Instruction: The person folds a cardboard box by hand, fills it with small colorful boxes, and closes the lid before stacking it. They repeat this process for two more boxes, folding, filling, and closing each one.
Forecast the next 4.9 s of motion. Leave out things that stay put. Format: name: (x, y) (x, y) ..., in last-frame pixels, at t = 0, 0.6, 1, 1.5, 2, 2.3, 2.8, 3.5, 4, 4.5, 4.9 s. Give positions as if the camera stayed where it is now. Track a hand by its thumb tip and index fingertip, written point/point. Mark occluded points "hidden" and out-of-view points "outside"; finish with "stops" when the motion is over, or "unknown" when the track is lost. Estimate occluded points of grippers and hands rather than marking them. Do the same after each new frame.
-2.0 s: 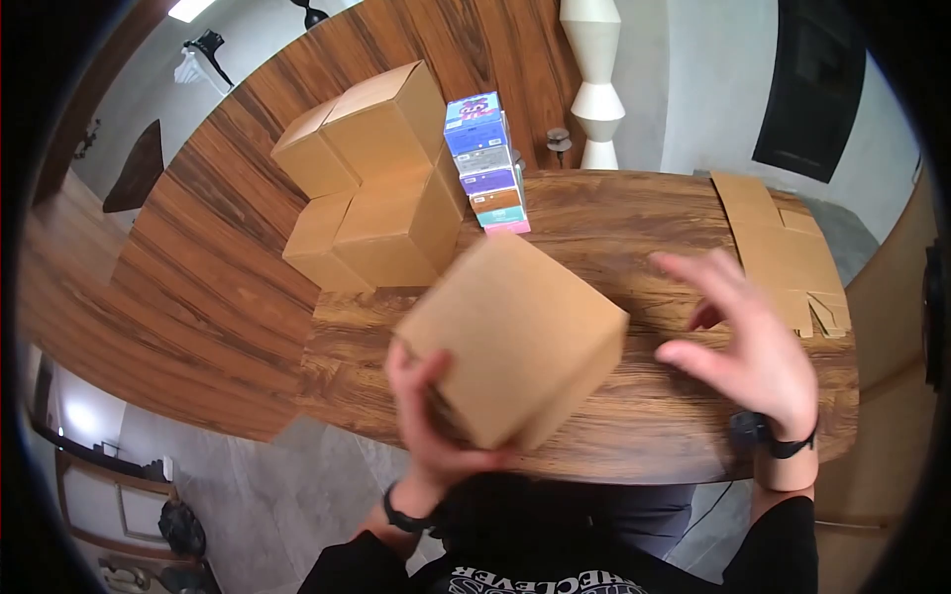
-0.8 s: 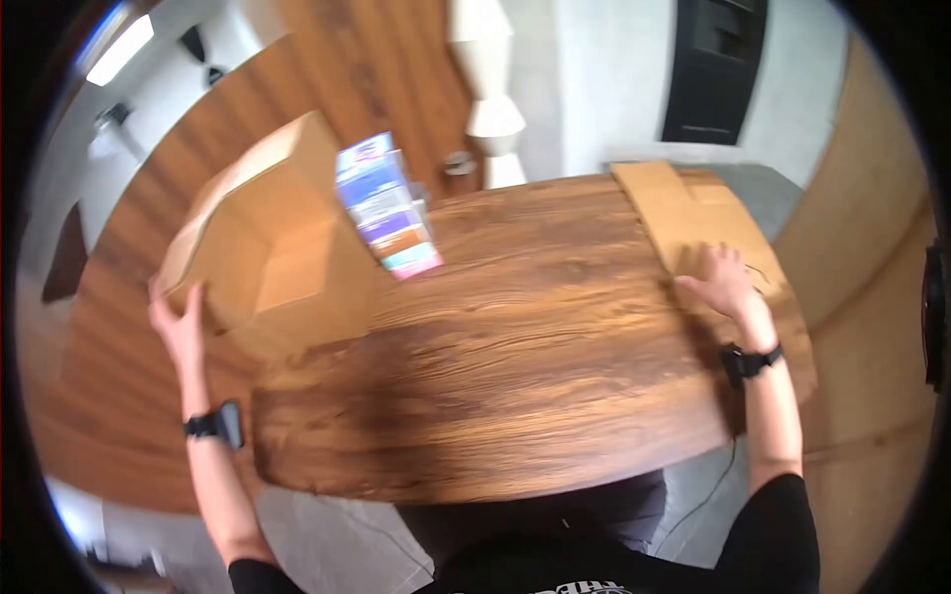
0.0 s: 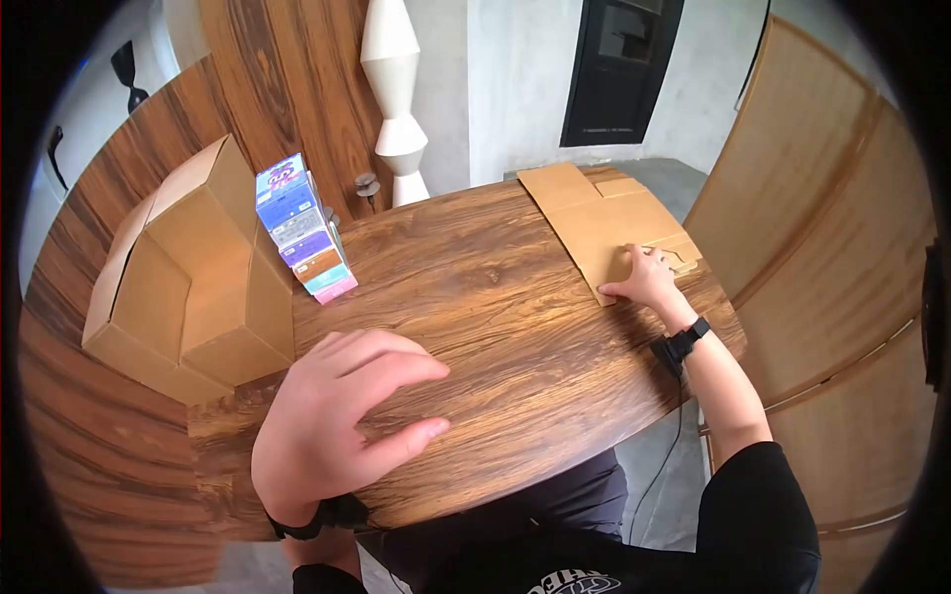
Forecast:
brown cardboard box: (609, 227) (583, 226) (478, 284) (392, 341) (378, 328) (384, 290) (390, 279) (409, 263) (420, 275) (430, 292) (425, 297)
left hand: (427, 423)/(428, 373) (420, 398)/(427, 335) (403, 312)/(351, 219) (323, 270)/(343, 245) (372, 291)/(393, 268) (362, 312)/(395, 280) (394, 312)/(422, 301) (399, 352)/(401, 332) (431, 326)/(417, 327) (431, 315)/(431, 291) (434, 313)/(426, 276)
right hand: (606, 291)/(631, 245) (624, 204)/(604, 193) (546, 136)/(533, 124) (481, 189)/(456, 151) (514, 362)/(519, 318) (518, 324)/(514, 295) (568, 332)/(546, 318) (567, 330)/(562, 305) (586, 351)/(565, 335) (510, 320)/(494, 299) (517, 335)/(500, 301)

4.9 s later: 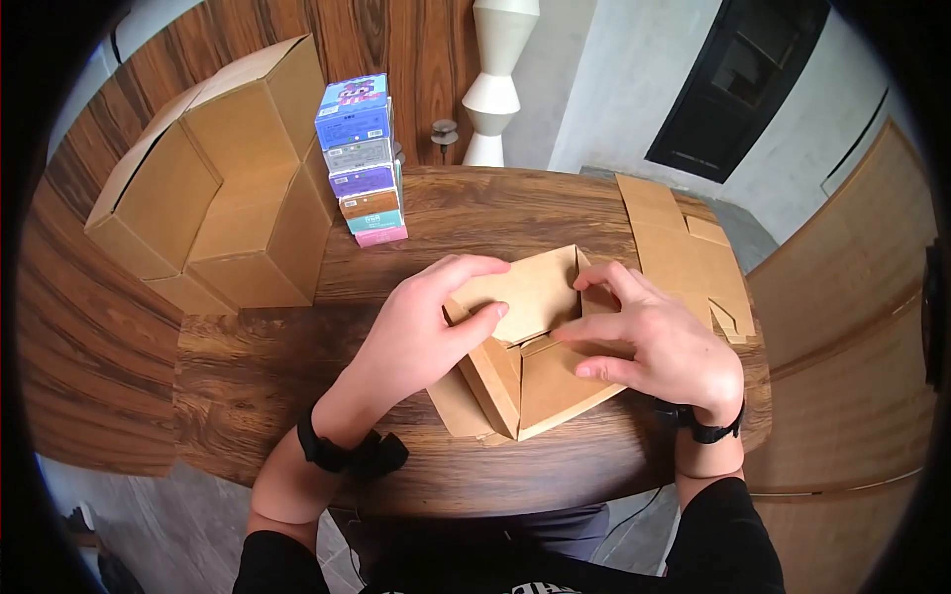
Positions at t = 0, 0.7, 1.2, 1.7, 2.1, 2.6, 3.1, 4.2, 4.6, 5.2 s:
brown cardboard box: (538, 342) (540, 345) (536, 343) (531, 339) (545, 341) (550, 351) (549, 358) stops
left hand: (499, 316)/(503, 267) (497, 353)/(496, 272) (492, 352)/(497, 269) (493, 340)/(503, 256) (509, 330)/(531, 243) (522, 334)/(532, 274) (527, 342)/(535, 285) (486, 404)/(524, 287) (472, 428)/(505, 273) (471, 417)/(498, 262)
right hand: (584, 374)/(579, 328) (618, 406)/(583, 356) (616, 405)/(587, 367) (614, 386)/(572, 358) (612, 390)/(575, 364) (618, 393)/(600, 357) (610, 410)/(603, 369) (626, 403)/(604, 355) (609, 418)/(585, 354) (628, 401)/(602, 337)

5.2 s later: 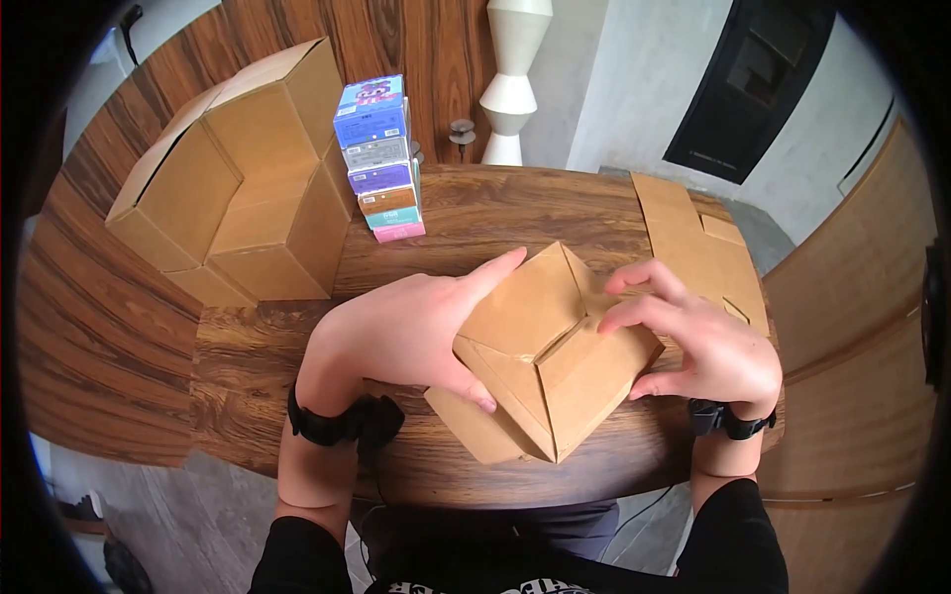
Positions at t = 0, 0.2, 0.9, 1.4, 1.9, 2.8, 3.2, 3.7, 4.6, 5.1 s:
brown cardboard box: (553, 350) (565, 317) (585, 339) (528, 319) (508, 358) (508, 358) (508, 358) (508, 358) (508, 358) (507, 380)
bunch of three small blue, grey and purple boxes: (373, 135) (373, 135) (373, 135) (373, 135) (373, 135) (373, 135) (372, 131) (377, 126) (529, 125) (587, 321)
left hand: (479, 405)/(509, 255) (490, 388)/(513, 230) (512, 294)/(513, 188) (481, 265)/(500, 258) (405, 244)/(414, 253) (270, 136)/(290, 116) (332, 142)/(356, 119) (342, 143)/(360, 125) (434, 186)/(442, 148) (475, 268)/(476, 254)
right hand: (635, 394)/(608, 329) (655, 374)/(636, 305) (702, 294)/(671, 243) (598, 317)/(587, 304) (616, 299)/(618, 293) (595, 330)/(580, 292) (394, 66)/(441, 118) (387, 78)/(388, 124) (601, 73)/(544, 108) (614, 314)/(593, 227)

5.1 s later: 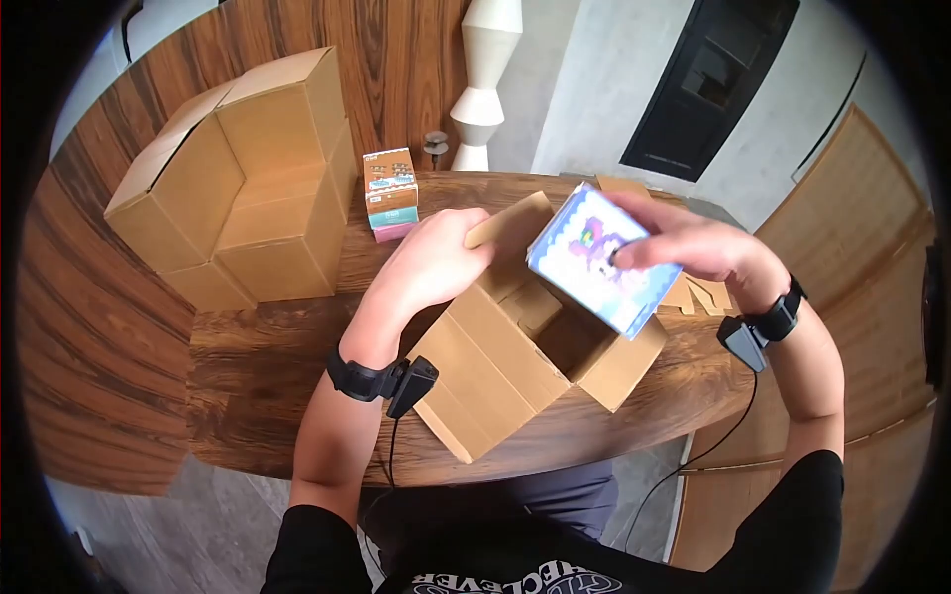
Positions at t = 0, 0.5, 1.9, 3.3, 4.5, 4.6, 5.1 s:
brown cardboard box: (528, 334) (534, 331) (560, 281) (549, 276) (541, 280) stops
bunch of three small blue, grey and purple boxes: (602, 260) (539, 274) (602, 278) (602, 278) hidden hidden hidden
left hand: (489, 248)/(485, 239) (489, 251)/(482, 246) (491, 249)/(501, 207) (472, 244)/(504, 205) (485, 329)/(510, 296) (486, 333)/(508, 302) (491, 328)/(503, 304)
right hand: (615, 261)/(584, 209) (546, 320)/(533, 235) (593, 219)/(595, 213) (616, 283)/(593, 218) (613, 313)/(612, 302) (614, 323)/(611, 312) (589, 324)/(574, 221)

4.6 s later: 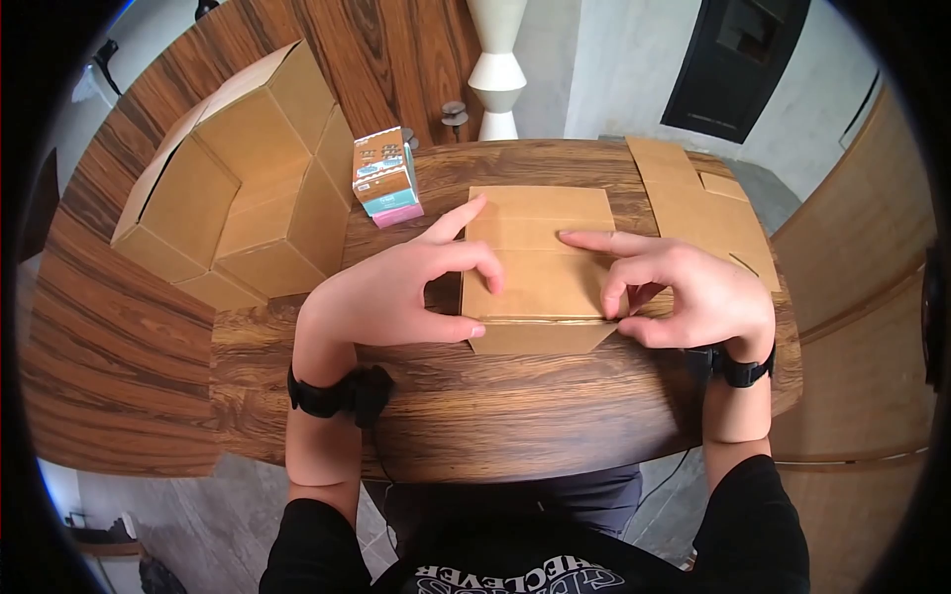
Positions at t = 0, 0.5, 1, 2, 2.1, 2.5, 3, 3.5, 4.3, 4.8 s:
brown cardboard box: (541, 270) (538, 269) (525, 264) (241, 165) (231, 164) (233, 167) (228, 182) stops
brown cardboard box: (703, 211) (703, 211) (703, 211) (703, 211) (703, 211) (703, 211) (703, 211) (712, 219) (649, 250) (637, 256)
left hand: (465, 341)/(490, 304) (472, 334)/(485, 306) (460, 301)/(483, 267) (236, 231)/(146, 195) (221, 198)/(138, 184) (231, 186)/(154, 187) (245, 197)/(188, 183) (500, 271)/(496, 275) (503, 309)/(512, 270) (504, 304)/(509, 275)
right hand: (626, 327)/(621, 315) (596, 326)/(581, 195) (584, 245)/(576, 212) (684, 207)/(677, 169) (684, 208)/(678, 173) (688, 210)/(681, 179) (685, 221)/(682, 220) (668, 272)/(703, 243) (655, 310)/(650, 259) (640, 309)/(622, 268)

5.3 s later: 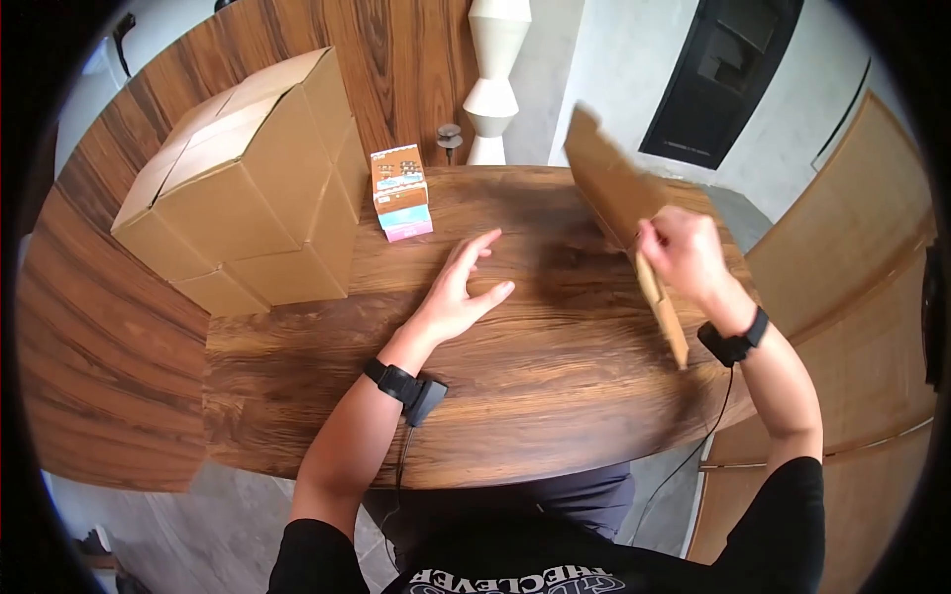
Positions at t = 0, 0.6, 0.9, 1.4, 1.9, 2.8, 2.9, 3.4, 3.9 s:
brown cardboard box: (632, 223) (578, 237) (562, 254) (563, 265) (568, 279) (571, 284) (569, 284) (575, 298) (570, 294)
left hand: (508, 287)/(498, 231) (498, 163)/(468, 112) (465, 162)/(480, 147) (486, 239)/(489, 145) (504, 262)/(520, 203) (507, 287)/(505, 190) (502, 285)/(498, 189) (482, 275)/(514, 270) (506, 295)/(525, 259)
right hand: (640, 228)/(655, 236) (600, 234)/(586, 221) (576, 306)/(572, 229) (628, 184)/(609, 182) (598, 206)/(589, 209) (660, 298)/(654, 272) (656, 296)/(644, 259) (668, 277)/(640, 258) (644, 381)/(622, 334)

